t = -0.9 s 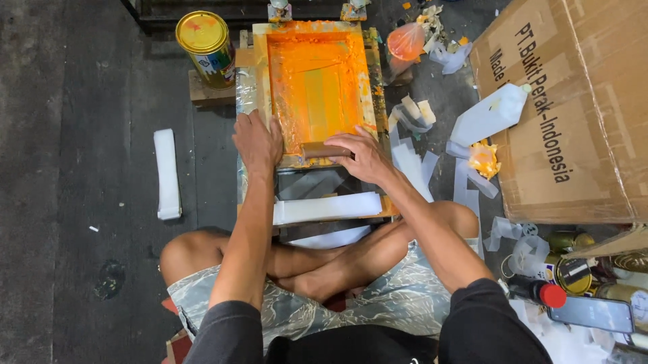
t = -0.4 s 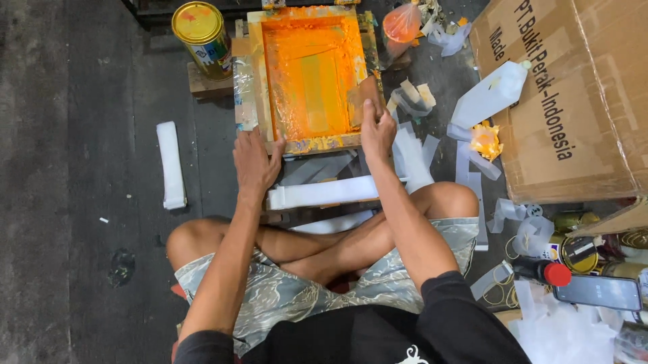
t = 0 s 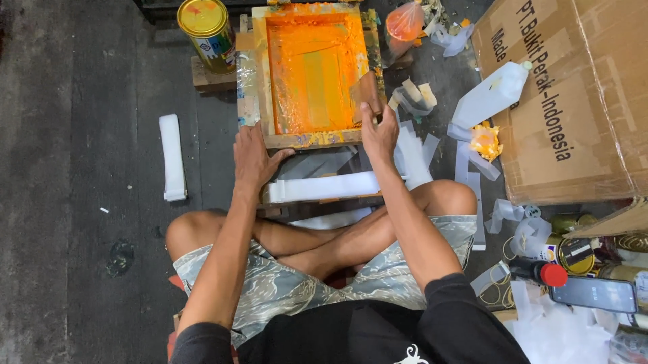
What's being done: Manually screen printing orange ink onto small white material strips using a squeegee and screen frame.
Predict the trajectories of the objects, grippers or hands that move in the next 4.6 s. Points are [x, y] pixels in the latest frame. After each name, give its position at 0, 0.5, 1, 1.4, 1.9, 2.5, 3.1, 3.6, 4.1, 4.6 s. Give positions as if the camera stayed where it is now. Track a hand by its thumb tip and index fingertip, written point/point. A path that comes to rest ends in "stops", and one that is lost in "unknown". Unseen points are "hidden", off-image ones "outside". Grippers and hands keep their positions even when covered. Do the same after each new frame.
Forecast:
wooden screen frame with orange ink: [315, 77] [314, 47] [313, 24] [314, 23] [313, 45] [314, 73] stops
translucent white strip: hidden [313, 114] [313, 114] [313, 112] [329, 152] [272, 89] [170, 149] [180, 153] [171, 150] [171, 150]
left hand: [292, 153]/[260, 123] [288, 112]/[250, 87] [276, 73]/[239, 51] [276, 71]/[238, 50] [284, 104]/[251, 78] [258, 131]/[254, 128] [170, 161]/[178, 160] [169, 160]/[171, 162] [161, 144]/[162, 144] [313, 190]/[307, 168]
right hand: [363, 105]/[374, 106] [358, 147]/[368, 128] [322, 155]/[323, 128] [321, 152]/[319, 131] [366, 147]/[354, 145] [311, 115]/[304, 105] [183, 152]/[193, 147] [193, 156]/[194, 153] [189, 136]/[191, 131] [339, 173]/[337, 162]

